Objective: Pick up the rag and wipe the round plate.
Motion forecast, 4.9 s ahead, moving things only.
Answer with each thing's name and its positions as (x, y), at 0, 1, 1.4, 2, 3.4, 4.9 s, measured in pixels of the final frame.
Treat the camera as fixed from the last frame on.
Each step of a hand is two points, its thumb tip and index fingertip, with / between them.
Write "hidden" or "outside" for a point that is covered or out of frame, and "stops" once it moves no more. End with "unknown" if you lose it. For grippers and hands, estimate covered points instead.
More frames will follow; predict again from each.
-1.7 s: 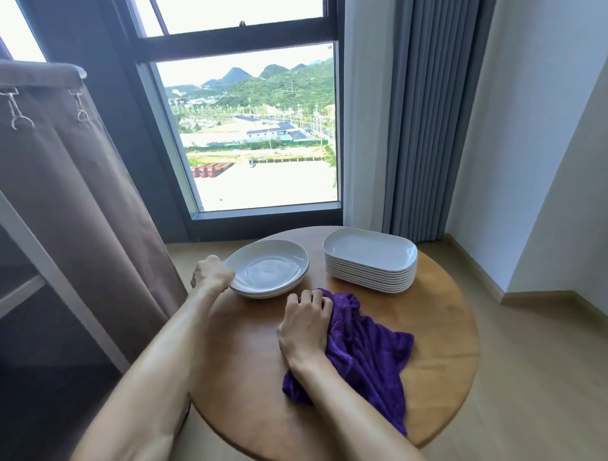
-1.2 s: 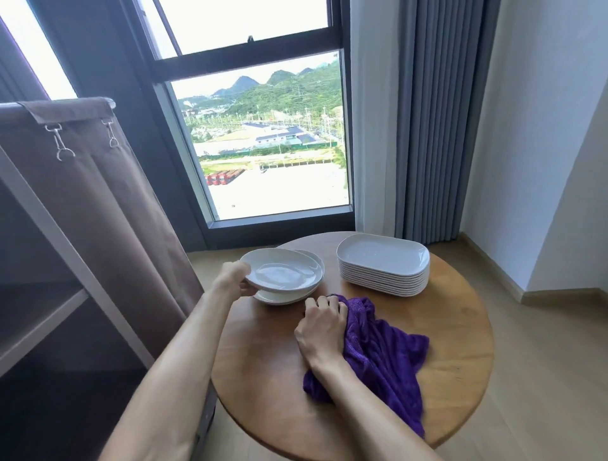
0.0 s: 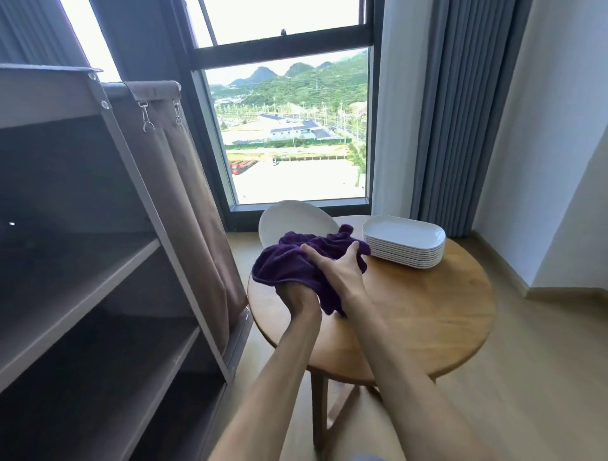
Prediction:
purple rag: (302, 263) (323, 232) (289, 229) (303, 275) (328, 242) (328, 252)
round white plate: (295, 230) (315, 272) (306, 270) (287, 233) (303, 254) (307, 234)
left hand: (289, 266)/(296, 257) (303, 239)/(304, 224) (270, 228)/(289, 222) (278, 231)/(273, 228) (291, 262)/(285, 239) (288, 246)/(281, 228)
right hand: (300, 246)/(353, 238) (319, 225)/(343, 209) (275, 233)/(284, 202) (286, 253)/(292, 256) (327, 202)/(327, 204) (332, 247)/(331, 241)

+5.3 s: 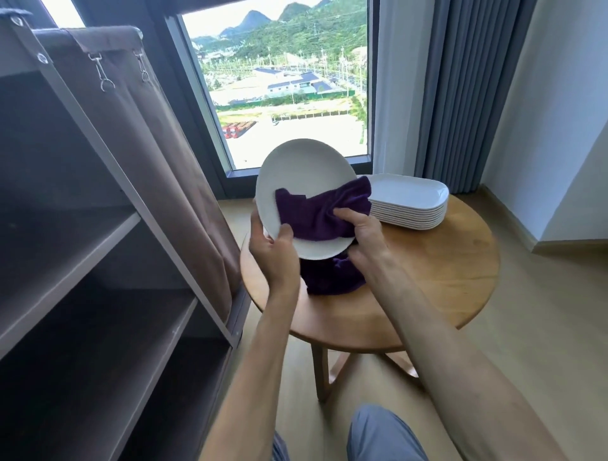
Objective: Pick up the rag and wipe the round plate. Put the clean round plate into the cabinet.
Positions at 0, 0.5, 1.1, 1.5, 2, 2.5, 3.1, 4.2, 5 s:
purple rag: (325, 217) (338, 206) (351, 242) (362, 246) (376, 250) (373, 255) (358, 268) (355, 264) (381, 270)
round white plate: (306, 197) (312, 193) (311, 220) (312, 229) (324, 234) (309, 212) (298, 216) (299, 216) (253, 200)
left hand: (288, 230)/(263, 203) (336, 245)/(334, 236) (311, 211)/(307, 203) (296, 222)/(300, 216) (296, 238)/(300, 224) (282, 195)/(281, 197) (290, 196)/(315, 217) (295, 239)/(280, 207) (218, 204)/(198, 193)
right hand: (328, 215)/(330, 210) (341, 195)/(348, 192) (326, 165)/(329, 151) (335, 165)/(354, 197) (358, 180)/(362, 198) (356, 165)/(351, 193) (308, 205)/(338, 224) (324, 184)/(323, 188) (309, 180)/(290, 188)

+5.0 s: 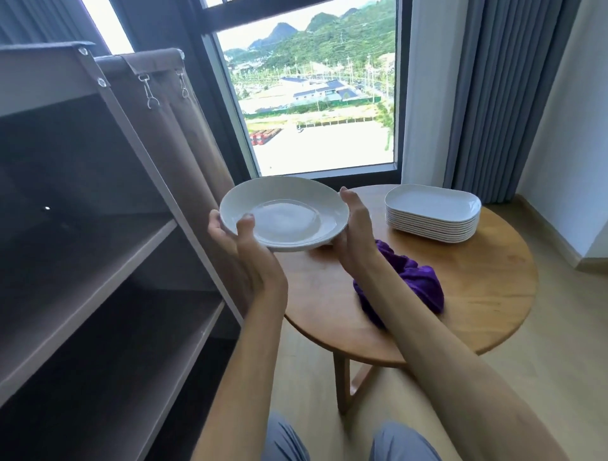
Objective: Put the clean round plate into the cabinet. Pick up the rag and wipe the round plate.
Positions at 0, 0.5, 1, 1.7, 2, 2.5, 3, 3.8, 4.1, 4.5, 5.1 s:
round white plate: (284, 213) (147, 235) outside outside outside outside hidden hidden hidden hidden hidden
left hand: (250, 215)/(231, 204) (170, 261)/(97, 224) outside unknown
right hand: (337, 193)/(318, 200) (244, 182)/(209, 201) outside outside outside (78, 269)/(67, 286) (359, 269)/(359, 267) (344, 263)/(351, 262) (339, 264)/(351, 261) (333, 225)/(334, 221) (380, 260)/(408, 248)

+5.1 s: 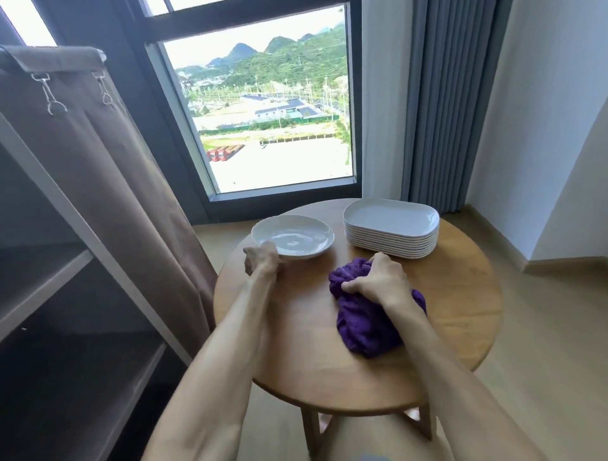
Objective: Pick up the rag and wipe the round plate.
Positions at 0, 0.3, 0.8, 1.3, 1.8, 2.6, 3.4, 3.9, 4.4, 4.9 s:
purple rag: (371, 309) (364, 270) (278, 260) (290, 228) (269, 222) (272, 207) (288, 250) (324, 305) (284, 289) (341, 279)
round white plate: (293, 237) (293, 252) (265, 245) (272, 261) (286, 272) (276, 252) (279, 256) (263, 226) (271, 244) (256, 244)
left hand: (268, 250)/(266, 253) (274, 257)/(280, 255) (263, 277)/(248, 256) (232, 296)/(235, 251) (260, 275)/(263, 237) (254, 262)/(239, 223) (259, 248)/(234, 219) (251, 233)/(222, 207) (259, 256)/(232, 231) (226, 271)/(224, 245)
right hand: (342, 284)/(370, 268) (350, 210)/(367, 210) (281, 248)/(327, 238) (292, 240)/(301, 222) (268, 216)/(273, 199) (265, 190)/(278, 176) (262, 206)/(276, 209) (285, 273)/(300, 275) (255, 241)/(263, 247) (344, 221)/(342, 232)

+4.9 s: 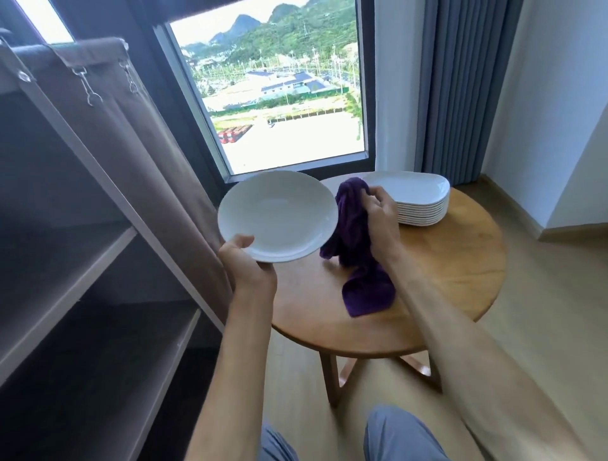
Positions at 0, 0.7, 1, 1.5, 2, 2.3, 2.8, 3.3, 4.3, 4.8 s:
purple rag: (356, 242) (373, 235) (366, 227) (344, 205) (363, 246) (364, 244) (337, 265) (312, 226) (315, 240) (327, 284)
round white plate: (277, 216) (317, 238) (319, 224) (310, 230) (302, 216) (303, 191) (308, 210) (288, 217) (277, 218) (270, 217)
left hand: (255, 237)/(250, 215) (280, 213)/(299, 217) (334, 223)/(328, 217) (302, 208)/(298, 193) (292, 214)/(283, 198) (277, 204)/(257, 195) (276, 197)/(306, 203) (279, 224)/(282, 197) (278, 224)/(267, 204) (276, 223)/(266, 211)
right hand: (357, 191)/(355, 201) (359, 202)/(370, 201) (344, 171)/(342, 171) (305, 179)/(292, 161) (340, 178)/(326, 187) (353, 180)/(341, 176) (291, 227)/(293, 241) (287, 194)/(281, 183) (291, 195)/(291, 194) (286, 243)/(282, 242)

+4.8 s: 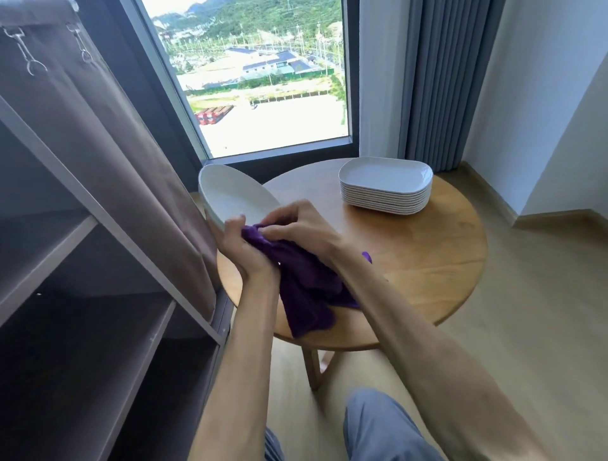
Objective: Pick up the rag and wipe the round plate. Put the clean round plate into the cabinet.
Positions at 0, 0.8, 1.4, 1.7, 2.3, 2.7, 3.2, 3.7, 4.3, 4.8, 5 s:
purple rag: (304, 280) (339, 255) (353, 238) (351, 247) (322, 281) (322, 281) (322, 281) (322, 281) (322, 281) hidden hidden
round white plate: (245, 207) (297, 224) (306, 234) (292, 233) (311, 182) (293, 183) (135, 218) outside hidden hidden hidden
left hand: (250, 214)/(241, 200) (260, 236)/(270, 226) (320, 238)/(312, 225) (293, 233)/(285, 215) (328, 212)/(322, 209) (298, 221)/(282, 176) (158, 265)/outside outside unknown
right hand: (262, 235)/(257, 234) (359, 172)/(340, 195) (331, 147)/(329, 170) (322, 176)/(321, 178) (350, 169)/(345, 155) (321, 167)/(319, 147) (209, 185)/(183, 182) outside unknown

